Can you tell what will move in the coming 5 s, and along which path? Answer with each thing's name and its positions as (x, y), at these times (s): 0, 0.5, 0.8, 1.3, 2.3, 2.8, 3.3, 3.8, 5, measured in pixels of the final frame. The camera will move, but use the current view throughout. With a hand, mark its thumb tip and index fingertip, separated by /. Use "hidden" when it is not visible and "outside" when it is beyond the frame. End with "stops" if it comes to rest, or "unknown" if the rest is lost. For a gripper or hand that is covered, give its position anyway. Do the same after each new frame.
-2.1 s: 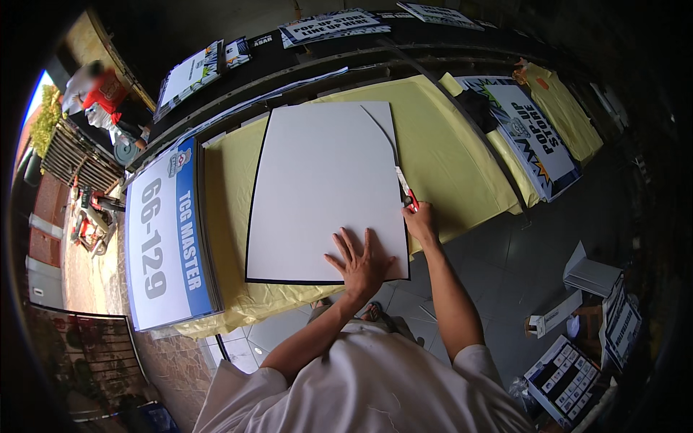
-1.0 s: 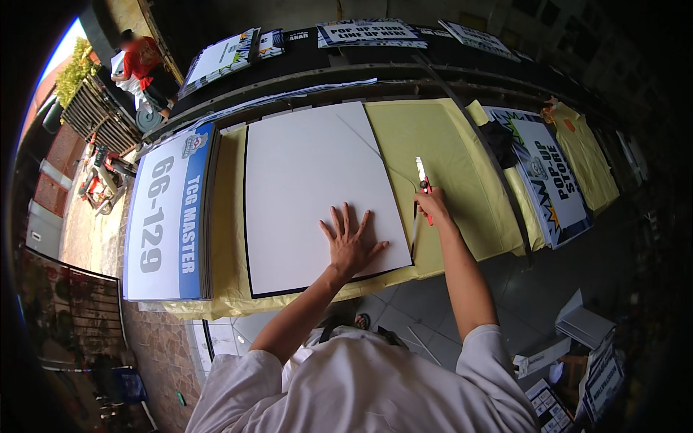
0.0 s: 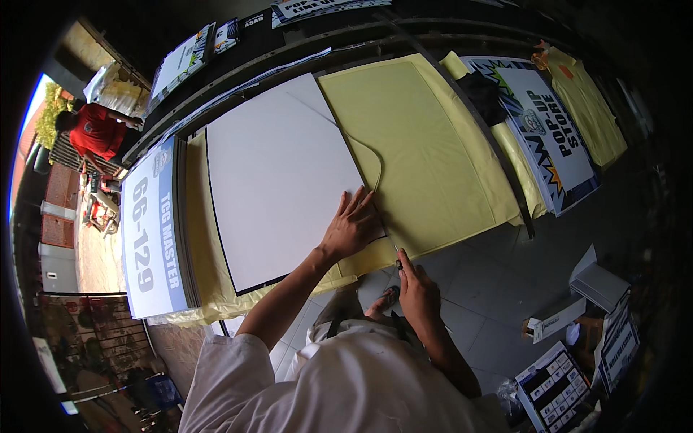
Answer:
red utility knife: (398, 261) (395, 259) (394, 257) (406, 289) (457, 268) (538, 251) (537, 244) (550, 278) (526, 194)
long thin white paper strip: (353, 140) (353, 140) (353, 140) (353, 140) (364, 161) (398, 236) (471, 274) (451, 300) (348, 248)
left hand: (378, 231)/(381, 213) (373, 229)/(384, 210) (375, 228)/(385, 209) (373, 230)/(385, 209) (423, 213)/(424, 207) (471, 268)/(467, 262) (453, 298)/(454, 290) (413, 333)/(422, 321) (255, 295)/(255, 273)
right hand: (402, 274)/(404, 252) (398, 275)/(400, 250) (399, 283)/(398, 248) (408, 312)/(411, 282) (440, 279)/(456, 268) (497, 259)/(514, 247) (490, 281)/(515, 260) (510, 315)/(535, 292) (482, 238)/(507, 227)

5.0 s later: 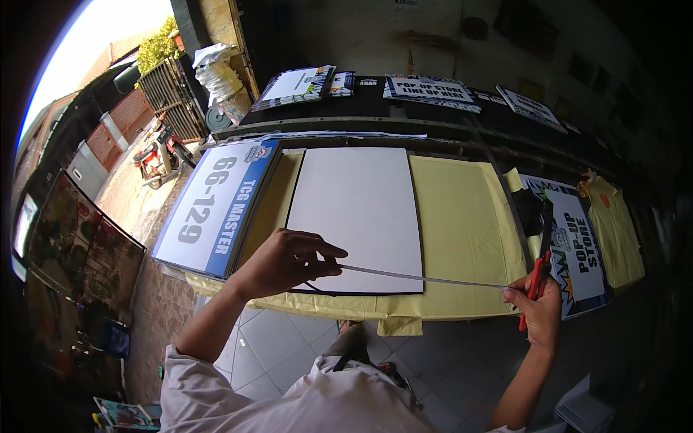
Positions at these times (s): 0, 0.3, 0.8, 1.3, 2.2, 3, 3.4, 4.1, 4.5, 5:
white foam board sign: (356, 213) (356, 213) (356, 213) (356, 213) (351, 222) (373, 241) (369, 245) (367, 237) (371, 234) (372, 232)
red utility knife: (540, 265) (539, 202) (443, 133) (426, 133) (417, 248) (448, 213) (432, 200) (479, 275) (477, 277) (472, 270)
long thin white paper strip: (406, 276) (394, 195) (356, 135) (357, 146) hidden hidden hidden hidden hidden hidden
left hand: (337, 269)/(344, 255) (279, 173)/(282, 170) (286, 136)/(283, 137) (298, 144)/(293, 141) (281, 259)/(268, 258) (364, 312)/(355, 319) (386, 318)/(376, 329) (414, 278)/(415, 242) (424, 264)/(418, 231) (430, 258)/(425, 224)
right hand: (504, 292)/(523, 289) (514, 216)/(527, 215) (429, 138)/(438, 137) (421, 146)/(428, 141) (406, 259)/(418, 262) (446, 237)/(454, 228) (433, 220)/(437, 208) (473, 277)/(468, 283) (474, 283)/(471, 284) (466, 280)/(480, 264)

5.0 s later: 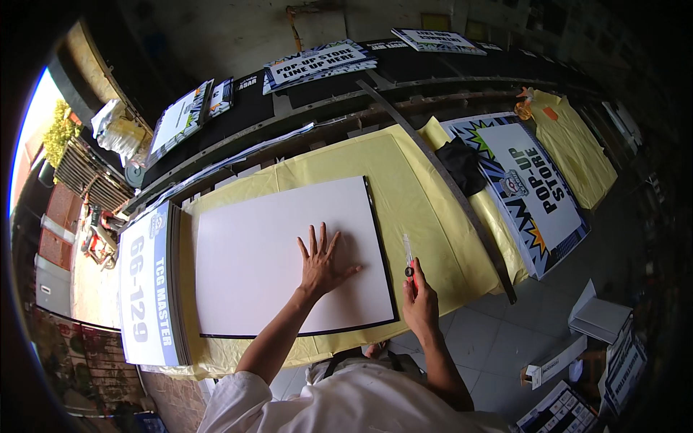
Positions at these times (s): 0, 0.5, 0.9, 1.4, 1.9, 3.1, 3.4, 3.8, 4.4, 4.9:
red utility knife: (409, 270) (378, 207) (366, 185) (365, 186) (365, 183) (383, 229) (389, 246) (397, 270) (409, 313) (419, 342)
left hand: (358, 269)/(340, 232) (366, 242)/(354, 207) (359, 194)/(354, 177) (362, 197)/(356, 177) (360, 195)/(357, 176) (369, 197)/(357, 172) (374, 204)/(356, 172) stops
right hand: (406, 284)/(416, 259) (383, 221)/(385, 200) (372, 197)/(371, 179) (369, 201)/(368, 179) (373, 201)/(369, 181) (389, 248)/(386, 225) (396, 264)/(392, 239) (402, 287)/(400, 262) (415, 333)/(414, 304) (423, 361)/(424, 336)

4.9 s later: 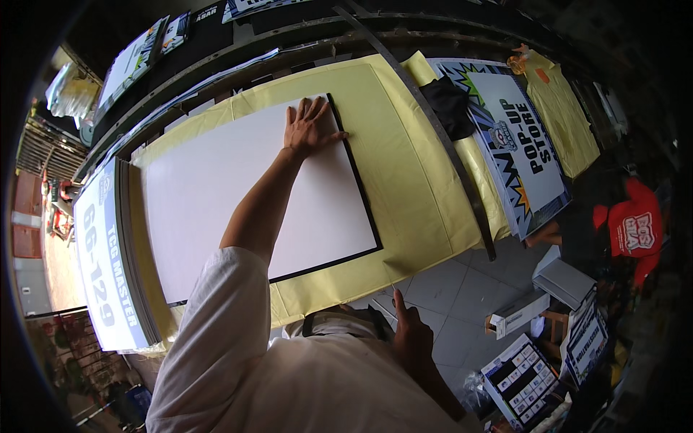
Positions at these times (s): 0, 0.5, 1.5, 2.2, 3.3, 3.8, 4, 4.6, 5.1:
red utility knife: (395, 298) (397, 143) (360, 82) (486, 202) (571, 342) (562, 314) (545, 267) (330, 122) (287, 52)
thin black and blue paper strip: (357, 171) (357, 171) (365, 175) (370, 182) (480, 359) (400, 337) (335, 308) (217, 227) (180, 148)
left hand: (345, 134)/(328, 99) (333, 126)/(328, 103) (334, 128)/(329, 105) (330, 127)/(327, 104) (476, 347)/(483, 337) (321, 352)/(331, 331) (244, 319)/(239, 313) (157, 268)/(147, 268) (116, 200)/(119, 192)
right hand: (400, 319)/(401, 292) (377, 164)/(385, 162) (350, 102)/(355, 98) (440, 211)/(460, 220) (544, 360)/(548, 347) (546, 338)/(553, 313) (532, 306)/(531, 270) (302, 184)/(323, 160) (268, 85)/(279, 72)

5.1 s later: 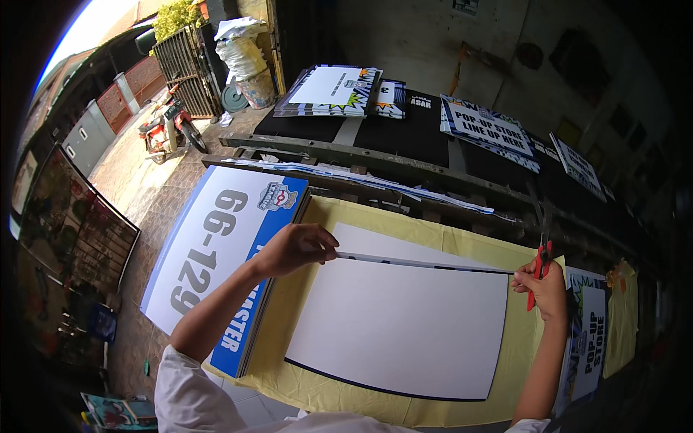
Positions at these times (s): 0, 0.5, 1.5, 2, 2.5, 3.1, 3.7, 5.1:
white foam board sign: (406, 310) (406, 310) (401, 318) (399, 319) (383, 292) (396, 315) (406, 317) (406, 317)
red utility knife: (540, 263) (469, 187) (499, 377) (486, 405) (508, 393) (504, 393) (497, 384) (485, 261)
thin black and blue paper strip: (422, 264) (389, 188) hidden hidden hidden hidden hidden hidden
left hand: (329, 255)/(331, 246) (334, 173)/(328, 165) (367, 262)/(364, 225) (355, 243)/(342, 227) (298, 264)/(286, 265) (318, 363)/(301, 360) (379, 336)/(368, 329) unknown
right hand: (515, 274)/(527, 271) (455, 200)/(462, 197) (481, 375)/(487, 381) (470, 404)/(473, 411) (492, 393)/(492, 398) (494, 394)/(491, 397) (489, 393)/(503, 378) (483, 275)/(490, 258)

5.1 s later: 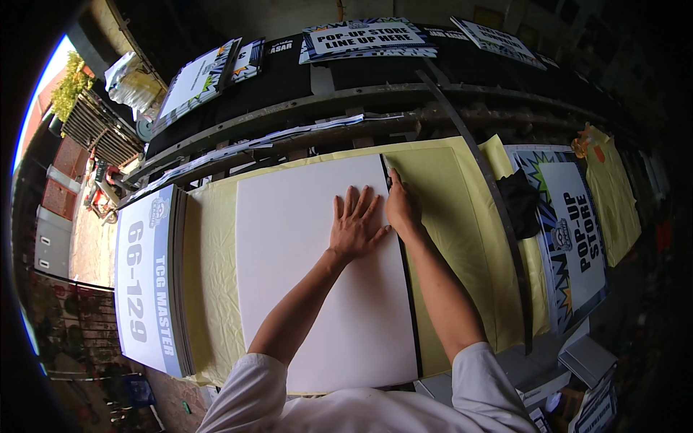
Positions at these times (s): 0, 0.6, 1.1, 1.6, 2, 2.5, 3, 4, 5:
red utility knife: (390, 175) (388, 172) (387, 173) (389, 170) (394, 184) (387, 179) (385, 176) (395, 218) (396, 227)
right hand: (393, 192)/(396, 170) (388, 191)/(393, 167) (386, 189)/(390, 166) (389, 187)/(393, 164) (394, 203)/(396, 176) (391, 203)/(391, 175) (388, 196)/(390, 174) (406, 245)/(402, 215) (404, 254)/(403, 224)

